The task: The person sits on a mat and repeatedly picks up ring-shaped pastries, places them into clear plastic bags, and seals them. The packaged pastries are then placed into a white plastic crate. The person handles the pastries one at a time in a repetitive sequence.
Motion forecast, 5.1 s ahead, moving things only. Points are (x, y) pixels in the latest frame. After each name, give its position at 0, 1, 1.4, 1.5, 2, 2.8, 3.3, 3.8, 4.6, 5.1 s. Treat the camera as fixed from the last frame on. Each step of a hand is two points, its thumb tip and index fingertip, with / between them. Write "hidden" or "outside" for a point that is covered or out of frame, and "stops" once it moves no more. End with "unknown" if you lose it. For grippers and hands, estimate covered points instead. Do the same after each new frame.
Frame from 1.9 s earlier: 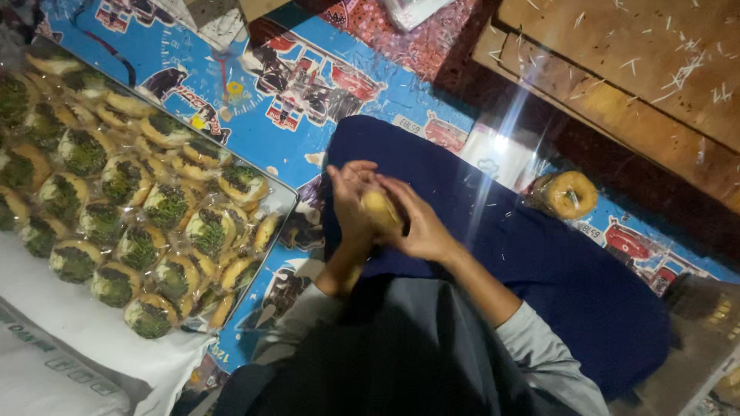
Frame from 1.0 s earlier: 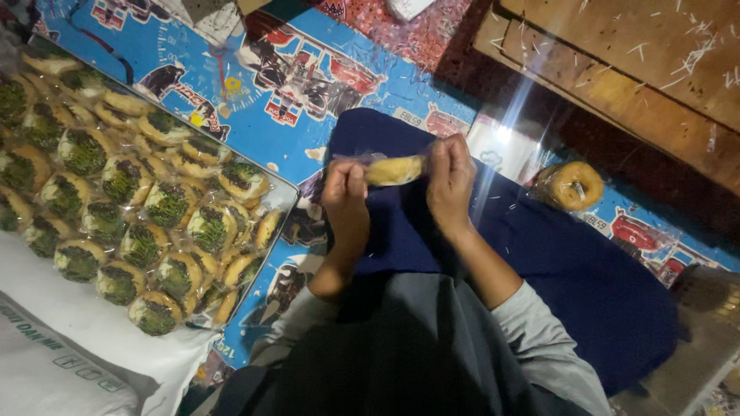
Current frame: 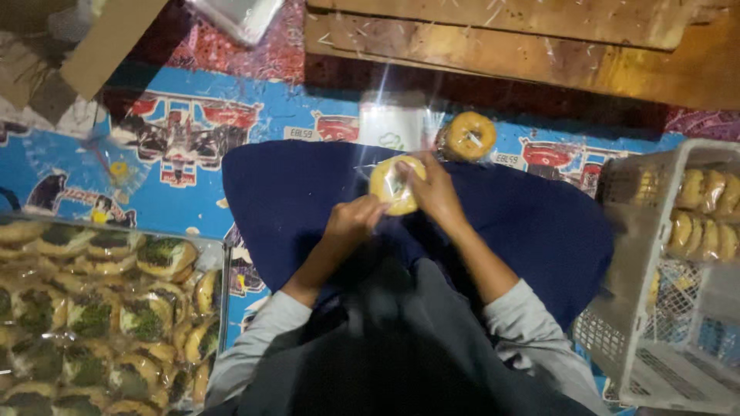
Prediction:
bagged yellow ring pastry: (397, 185) (542, 129) (561, 137) (549, 131) (539, 114) (480, 115) (473, 112) (529, 134) (579, 180) outside
bagged golden ring pastry: (469, 135) (469, 135) (487, 127) (483, 128) (464, 127) (449, 107) (449, 107) (491, 139) (537, 156) outside
bagged golden ring pastry: hidden hidden (475, 148) (475, 148) (475, 148) (475, 148) (467, 151) (490, 131) (622, 146) outside
left hand: (383, 206)/(382, 206) (410, 109)/(411, 104) (476, 125)/(476, 123) (472, 124)/(471, 121) (439, 109)/(435, 106) (324, 110)/(315, 104) (433, 132)/(434, 127) (460, 138)/(456, 122) (506, 156)/(517, 154) (534, 174)/(526, 166)
right hand: (401, 164)/(408, 160) (553, 127)/(543, 135) (566, 133)/(551, 136) (558, 128)/(546, 133) (544, 110)/(534, 114) (505, 71)/(516, 73) (484, 81)/(489, 85) (527, 127)/(514, 125) (549, 181)/(577, 140) (711, 346)/outside

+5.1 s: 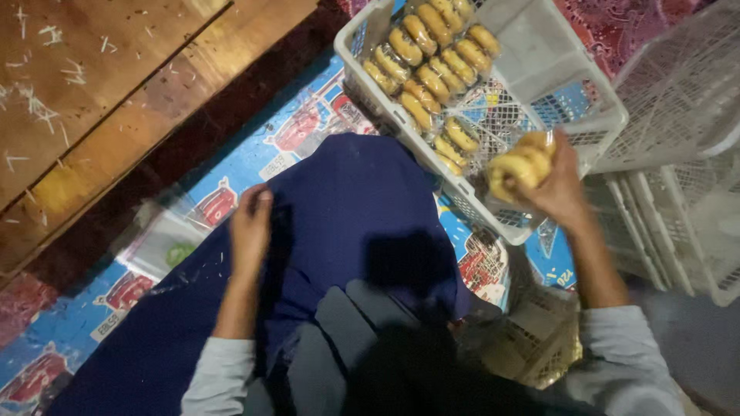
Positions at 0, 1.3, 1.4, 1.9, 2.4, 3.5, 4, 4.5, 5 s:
bagged yellow ring pastry: (511, 177) (420, 263) (420, 263) hidden hidden hidden hidden hidden hidden
clear plastic bag with green logo: hidden (35, 318) (6, 340) outside outside outside outside outside outside
left hand: (267, 195)/(265, 187) (113, 284)/(58, 285) (76, 293)/(25, 294) (51, 285)/(37, 283) outside outside outside outside outside
right hand: (502, 190)/(540, 134) (132, 265)/(133, 257) (114, 280)/(111, 269) (72, 292)/(56, 284) outside outside outside outside (35, 372)/(12, 368)

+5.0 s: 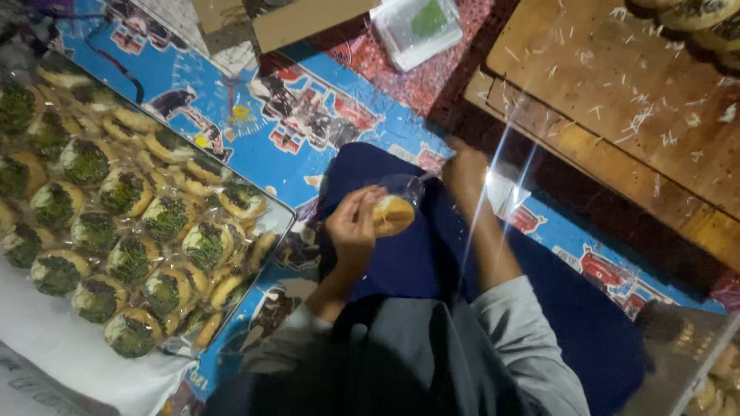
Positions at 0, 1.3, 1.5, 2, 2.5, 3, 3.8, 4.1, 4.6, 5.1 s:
chocolate and cheese topped ring pastry: (392, 215) (464, 198) (535, 215) (549, 228) stops
chocolate and cheese topped ring pastry: outside outside outside outside outside outside (502, 64) (512, 61) (494, 80) (393, 192)
clear plastic bag with green logo: (393, 208) (464, 198) (533, 214) (549, 228) stops
clear plastic bag with green logo: hidden hidden (499, 185) (486, 165) (533, 129) (492, 43) (505, 38) (515, 46) (495, 75) (395, 185)
left hand: (367, 198)/(373, 191) (449, 198)/(445, 196) (483, 178)/(488, 161) (487, 175)/(483, 150) (514, 173)/(517, 146) (463, 37)/(477, 31) (466, 52)/(498, 30) (517, 107)/(504, 70) (509, 150)/(518, 125) (374, 173)/(381, 168)
right hand: (431, 167)/(429, 150) (478, 196)/(477, 196) (553, 205)/(549, 208) (494, 177)/(494, 173) (521, 155)/(541, 122) (628, 11)/outside (493, 85)/(549, 32) (507, 86)/(558, 37) (513, 107)/(531, 62) (416, 171)/(417, 168)

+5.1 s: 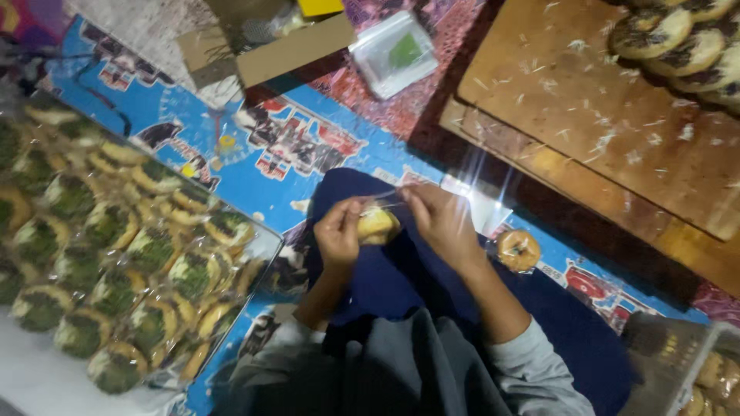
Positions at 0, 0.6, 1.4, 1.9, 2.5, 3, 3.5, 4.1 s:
chocolate and cheese topped ring pastry: (376, 224) (385, 240) (376, 254) (380, 229) (530, 246) (539, 254) stops
clear plastic bag with green logo: (377, 218) (388, 233) (369, 250) (377, 228) (527, 245) (539, 254) stops
clear plastic bag with green logo: hidden hidden hidden hidden (482, 208) (486, 195) (520, 157) (482, 20)
left hand: (357, 206)/(365, 201) (358, 221)/(366, 216) (327, 237)/(339, 235) (353, 236)/(351, 246) (466, 199)/(470, 182) (488, 201)/(484, 184) (505, 185)/(504, 172) (448, 37)/(447, 30)
right hand: (398, 204)/(399, 202) (410, 193)/(406, 176) (385, 256)/(386, 234) (411, 234)/(414, 240) (542, 245)/(548, 249) (490, 199)/(494, 193) (505, 180)/(513, 149) outside

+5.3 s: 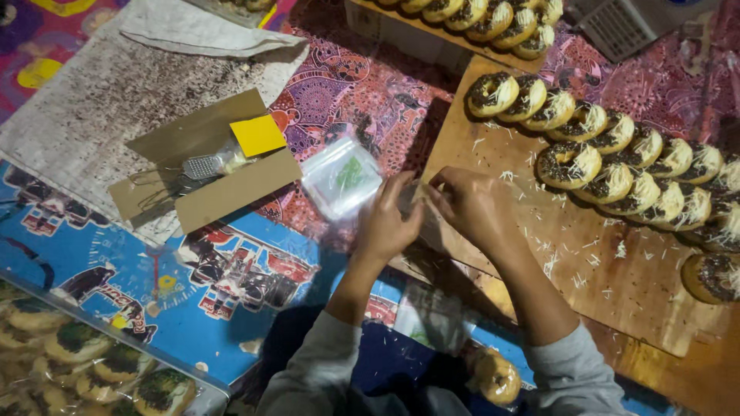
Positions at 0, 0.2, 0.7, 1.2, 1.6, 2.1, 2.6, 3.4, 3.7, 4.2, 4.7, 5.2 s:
chocolate and cheese topped ring pastry: (491, 95) (491, 95) (491, 95) (491, 95) (492, 98) (440, 203) (420, 252) outside outside (298, 411) outside (315, 382)
clear plastic bag with green logo: (416, 202) (425, 200) (423, 200) (413, 178) (385, 165) (370, 169) (412, 226) (304, 404) (312, 405) (310, 369) (318, 397) (318, 359)
left hand: (418, 203)/(407, 172) (423, 203)/(411, 169) (404, 190)/(406, 180) (399, 177)/(387, 152) (352, 148)/(367, 142) (331, 168)/(355, 147) (429, 279)/(396, 257) (283, 363)/(294, 353) (291, 368)/(298, 362) (283, 388)/(276, 362) (299, 366)/(308, 365) (288, 392)/(289, 403)
right hand: (431, 190)/(443, 186) (435, 182)/(451, 183) (430, 201)/(451, 195) (411, 221)/(406, 186) (486, 128)/(530, 75) (429, 229)/(455, 180) (406, 245)/(441, 209) (308, 402)/(312, 394) (301, 386)/(286, 364) (331, 404)/(327, 361) (349, 363)/(336, 363) (352, 351)/(361, 367)

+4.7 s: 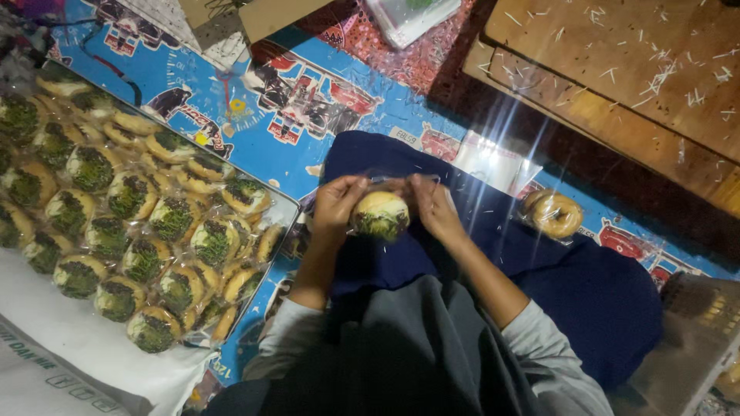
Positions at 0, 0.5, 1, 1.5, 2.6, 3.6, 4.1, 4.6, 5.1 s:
chocolate and cheese topped ring pastry: (541, 208) (541, 208) (541, 208) (558, 198) (587, 218) outside outside hidden hidden
chocolate and cheese topped ring pastry: (557, 216) (557, 216) (557, 216) (555, 201) (589, 215) outside outside hidden hidden
chocolate and cheese topped ring pastry: (380, 215) (379, 190) (546, 205) (561, 201) (601, 212) outside outside hidden hidden
clear plastic bag with green logo: (541, 208) (541, 208) (541, 208) (558, 198) (587, 218) outside outside hidden hidden
clear plastic bag with green logo: (557, 216) (557, 216) (557, 216) (555, 201) (589, 215) outside outside hidden hidden
clear plastic bag with green logo: (380, 210) (378, 189) (527, 206) (529, 202) (544, 199) (733, 331) outside hidden hidden
clear plastic bag with green logo: hidden hidden (487, 155) (487, 155) (487, 155) (487, 155) (487, 155) (490, 152) (508, 155)
left hand: (363, 181)/(370, 183) (352, 209)/(353, 219) (503, 198)/(496, 194) (524, 198)/(526, 188) (534, 190)/(543, 183) (730, 351)/(719, 271) (619, 266)/(620, 240) (475, 148)/(480, 141) (515, 166)/(511, 136)
right hand: (413, 174)/(398, 180) (411, 185)/(418, 202) (546, 201)/(533, 203) (567, 219)/(574, 204) (639, 211)/(621, 221) outside outside unknown

